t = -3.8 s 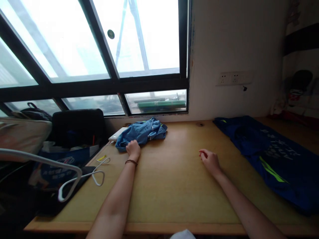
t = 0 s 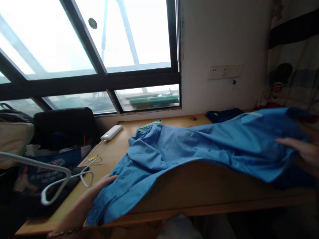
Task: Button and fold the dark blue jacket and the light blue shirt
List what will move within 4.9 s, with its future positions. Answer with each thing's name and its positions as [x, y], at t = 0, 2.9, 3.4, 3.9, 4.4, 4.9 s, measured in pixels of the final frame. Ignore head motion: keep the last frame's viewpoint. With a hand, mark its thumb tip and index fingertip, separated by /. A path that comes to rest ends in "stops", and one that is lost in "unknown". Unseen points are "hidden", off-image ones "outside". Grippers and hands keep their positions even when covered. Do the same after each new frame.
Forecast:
light blue shirt: [187, 147] [172, 174] [174, 176] [174, 173] stops
left hand: [117, 179]/[119, 180] [154, 129]/[154, 128] [163, 141]/[162, 142] [154, 120]/[153, 114] [158, 137]/[156, 135] [160, 136]/[161, 135]
right hand: [276, 142]/[277, 126] [189, 125]/[191, 122] [187, 127]/[186, 132] [188, 133]/[187, 131] [181, 136]/[179, 135] [183, 136]/[181, 135]

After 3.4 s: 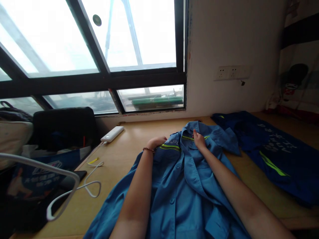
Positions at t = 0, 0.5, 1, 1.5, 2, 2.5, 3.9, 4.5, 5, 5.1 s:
light blue shirt: [180, 185] [180, 182] [181, 181] [181, 182] [179, 179] [180, 174] stops
left hand: [168, 145]/[167, 146] [159, 122]/[158, 115] [162, 140]/[160, 138] [165, 140]/[166, 138] [142, 131]/[134, 127] [173, 141]/[170, 134] [173, 140]/[172, 140] stops
right hand: [194, 131]/[192, 136] [195, 136]/[193, 134] [187, 140]/[185, 138] [189, 140]/[187, 139] [190, 140]/[189, 135] [173, 150]/[172, 142] [179, 141]/[174, 140] [179, 140]/[174, 138] stops

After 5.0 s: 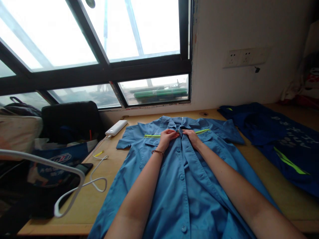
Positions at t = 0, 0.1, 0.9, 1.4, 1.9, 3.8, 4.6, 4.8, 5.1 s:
left hand: [177, 132]/[176, 132] [177, 132]/[176, 132] [179, 133]/[178, 134] [179, 133]/[177, 133] [175, 133]/[174, 132] [181, 150]/[179, 149] [178, 146]/[176, 145] [179, 146]/[176, 146] [181, 149]/[178, 148]
right hand: [183, 133]/[178, 131] [183, 133]/[178, 131] [180, 135]/[178, 133] [180, 134]/[180, 133] [179, 135]/[178, 131] [191, 143]/[185, 141] [186, 148]/[181, 145] [185, 147]/[181, 146] [182, 147]/[182, 147]

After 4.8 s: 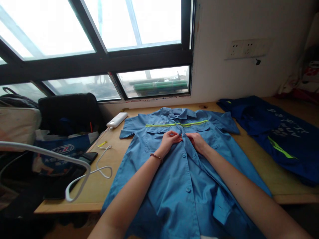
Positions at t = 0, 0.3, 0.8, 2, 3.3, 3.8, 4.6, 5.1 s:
left hand: [180, 135]/[178, 135] [183, 137]/[179, 137] [183, 137]/[181, 137] [180, 137]/[176, 132] [187, 146]/[187, 144] [186, 144]/[183, 144] [184, 139]/[183, 140] [185, 139]/[185, 139]
right hand: [186, 136]/[182, 135] [183, 136]/[183, 135] [183, 136]/[183, 137] [183, 140]/[179, 132] [193, 136]/[192, 138] [192, 141]/[188, 137] [190, 140]/[187, 139] [188, 140]/[185, 139]

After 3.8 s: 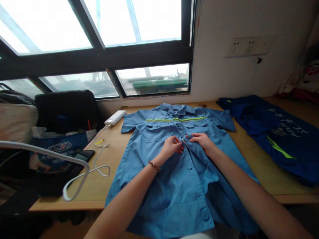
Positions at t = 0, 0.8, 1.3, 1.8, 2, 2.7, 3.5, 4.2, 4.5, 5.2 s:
light blue shirt: [183, 151] [184, 150] [184, 150] [184, 151] [184, 151] [183, 150] [182, 138] stops
left hand: [184, 143]/[181, 143] [182, 137]/[181, 139] [183, 138]/[183, 138] [186, 141]/[182, 141] [184, 140]/[181, 139] [182, 141]/[178, 137] [185, 130]/[182, 126] [189, 150]/[189, 146] [189, 149]/[186, 148] [188, 140]/[186, 141]
right hand: [190, 140]/[187, 136] [189, 139]/[185, 137] [186, 138]/[183, 138] [186, 141]/[184, 141] [185, 143]/[184, 140] [183, 144]/[181, 136] [192, 149]/[192, 147] [195, 139]/[191, 139] stops

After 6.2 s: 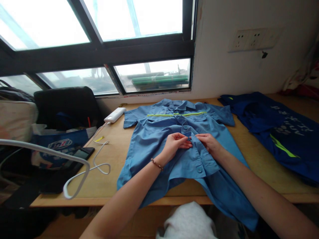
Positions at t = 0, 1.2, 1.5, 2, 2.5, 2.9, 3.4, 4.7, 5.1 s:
light blue shirt: [184, 135] [183, 135] [184, 135] [184, 136] [184, 135] [184, 135] [184, 137] [182, 146] [182, 146]
left hand: [189, 138]/[188, 139] [191, 141]/[185, 136] [193, 144]/[186, 138] [193, 145]/[188, 139] [194, 147]/[188, 138] [192, 143]/[189, 139] [189, 143]/[188, 137] [191, 169]/[189, 166] [194, 168]/[191, 166]
right hand: [194, 138]/[190, 139] [191, 139]/[191, 142] [192, 140]/[196, 143] [189, 142]/[194, 144] [190, 141]/[196, 146] [193, 136]/[195, 139] [194, 164]/[197, 162] [200, 162]/[196, 166] [199, 164]/[196, 168]

